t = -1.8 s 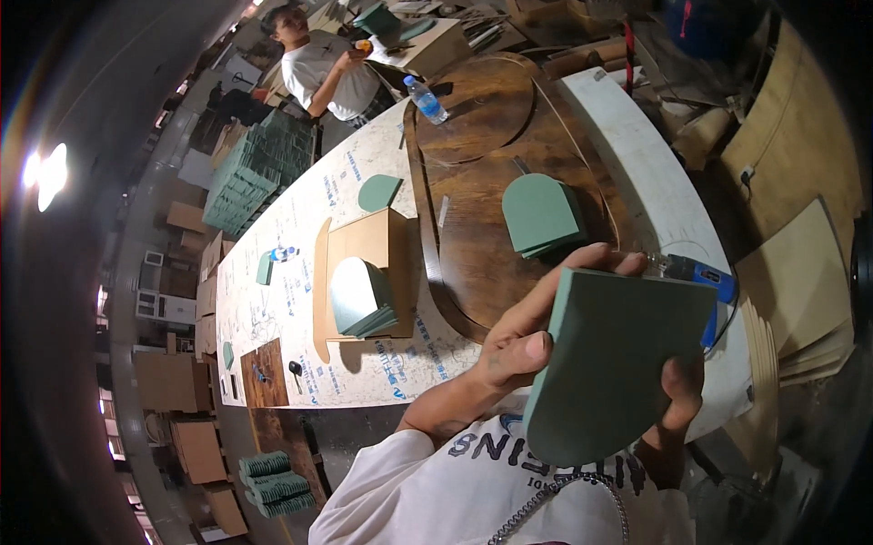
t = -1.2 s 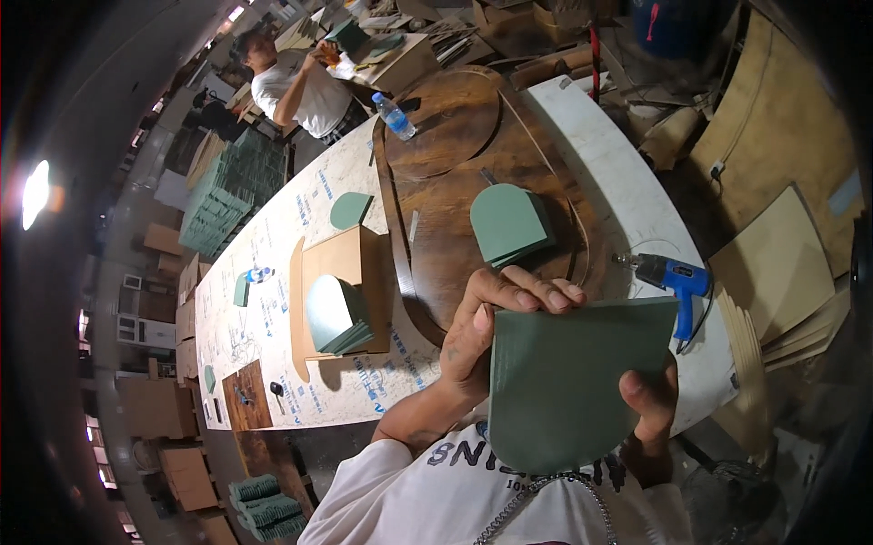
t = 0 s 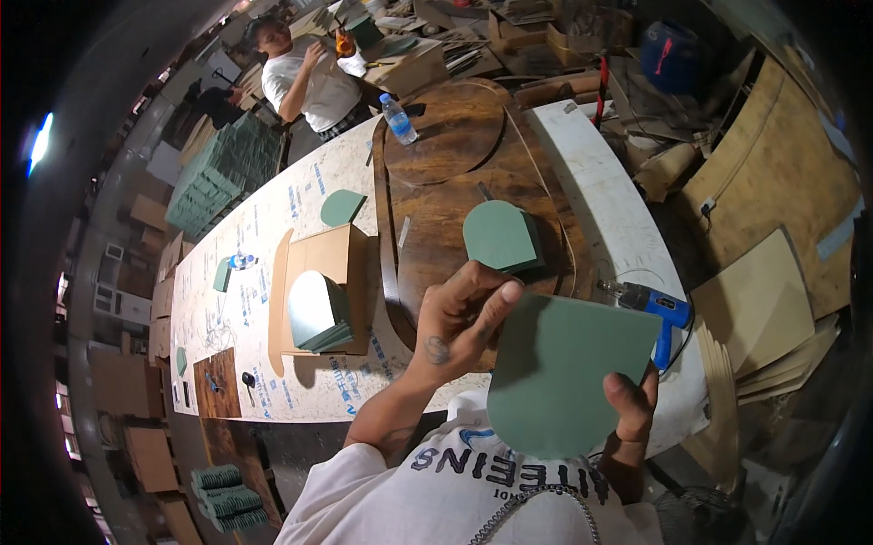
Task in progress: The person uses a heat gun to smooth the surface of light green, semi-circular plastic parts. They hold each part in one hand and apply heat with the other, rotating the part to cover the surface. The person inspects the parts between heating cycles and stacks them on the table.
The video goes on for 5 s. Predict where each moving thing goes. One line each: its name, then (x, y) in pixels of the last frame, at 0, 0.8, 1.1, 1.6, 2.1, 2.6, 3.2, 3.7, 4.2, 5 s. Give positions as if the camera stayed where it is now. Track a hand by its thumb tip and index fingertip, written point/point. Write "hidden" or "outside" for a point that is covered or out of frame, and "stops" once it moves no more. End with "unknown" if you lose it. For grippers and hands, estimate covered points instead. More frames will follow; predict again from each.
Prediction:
green arch-shaped panel: (567, 371) (577, 370) (576, 364) (574, 355) (577, 352) (596, 351) (587, 369) (614, 337) (637, 319) (640, 312)
left hand: (509, 291)/(507, 291) (453, 282)/(462, 315) (473, 294)/(475, 300) (462, 285)/(467, 299) (481, 288)/(486, 289) (506, 333)/(509, 274) (536, 306)/(528, 303) (530, 298)/(523, 313) (391, 204)/(406, 203) (348, 197)/(355, 198)
right hand: (612, 378)/(606, 340) (622, 354)/(608, 337) (614, 353)/(606, 343) (613, 353)/(606, 341) (620, 344)/(607, 335) (646, 345)/(631, 323) (639, 357)/(624, 336) (663, 339)/(649, 315) (643, 349)/(674, 320) (665, 332)/(672, 312)

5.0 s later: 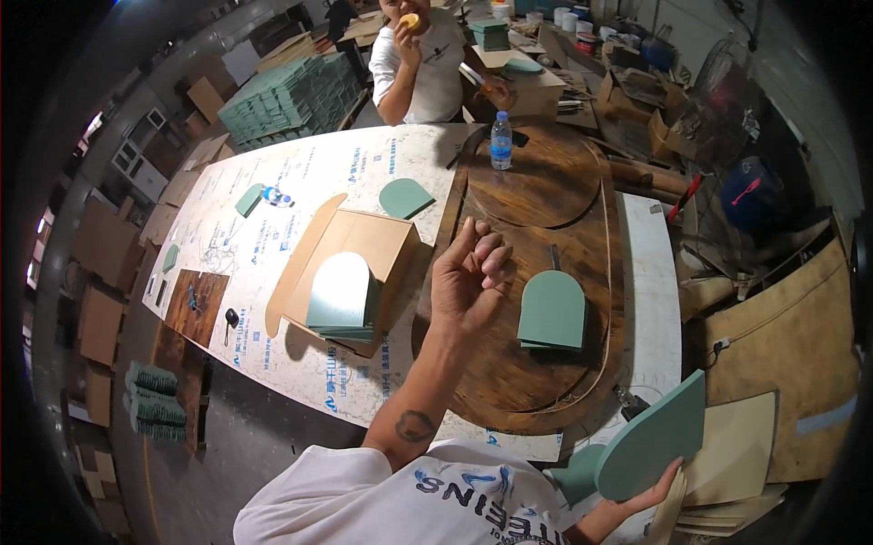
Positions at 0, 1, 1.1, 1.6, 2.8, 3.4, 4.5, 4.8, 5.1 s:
green arch-shaped panel: (652, 439) (630, 411) (611, 390) (581, 399) (524, 312) (510, 323) hidden hidden hidden
left hand: (468, 225)/(477, 232) (455, 271)/(459, 297) (437, 284)/(439, 312) (502, 345)/(521, 335) (475, 284)/(488, 296) (475, 302)/(488, 311) (466, 281)/(483, 279) (461, 269)/(476, 268) (456, 262)/(471, 260)
right hand: (666, 464)/(676, 448) (664, 424)/(653, 406) (645, 403)/(633, 385) (622, 400)/(606, 381) (558, 321)/(560, 319) (558, 322)/(559, 317) (558, 342)/(573, 336) (545, 311)/(554, 308) (532, 282)/(539, 279)

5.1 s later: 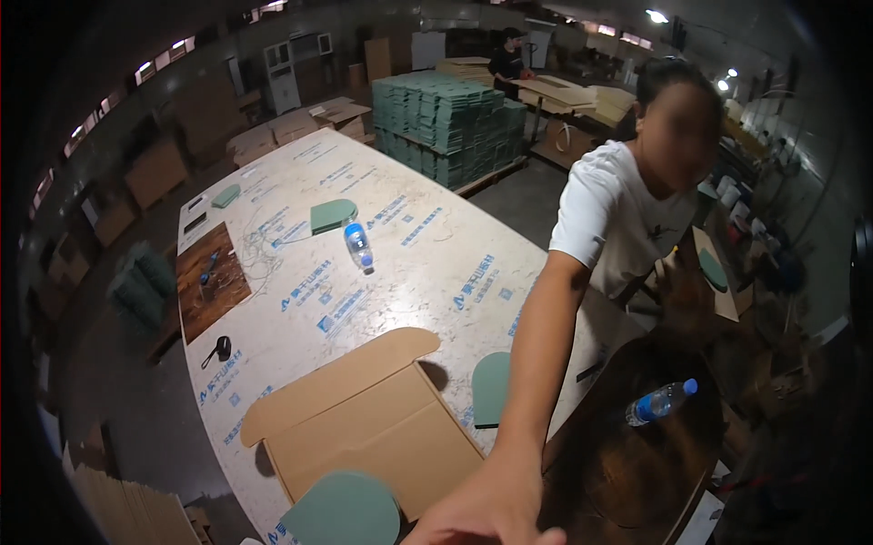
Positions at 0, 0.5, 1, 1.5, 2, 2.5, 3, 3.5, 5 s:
green arch-shaped panel: hidden outside hidden hidden hidden hidden hidden hidden (347, 541)

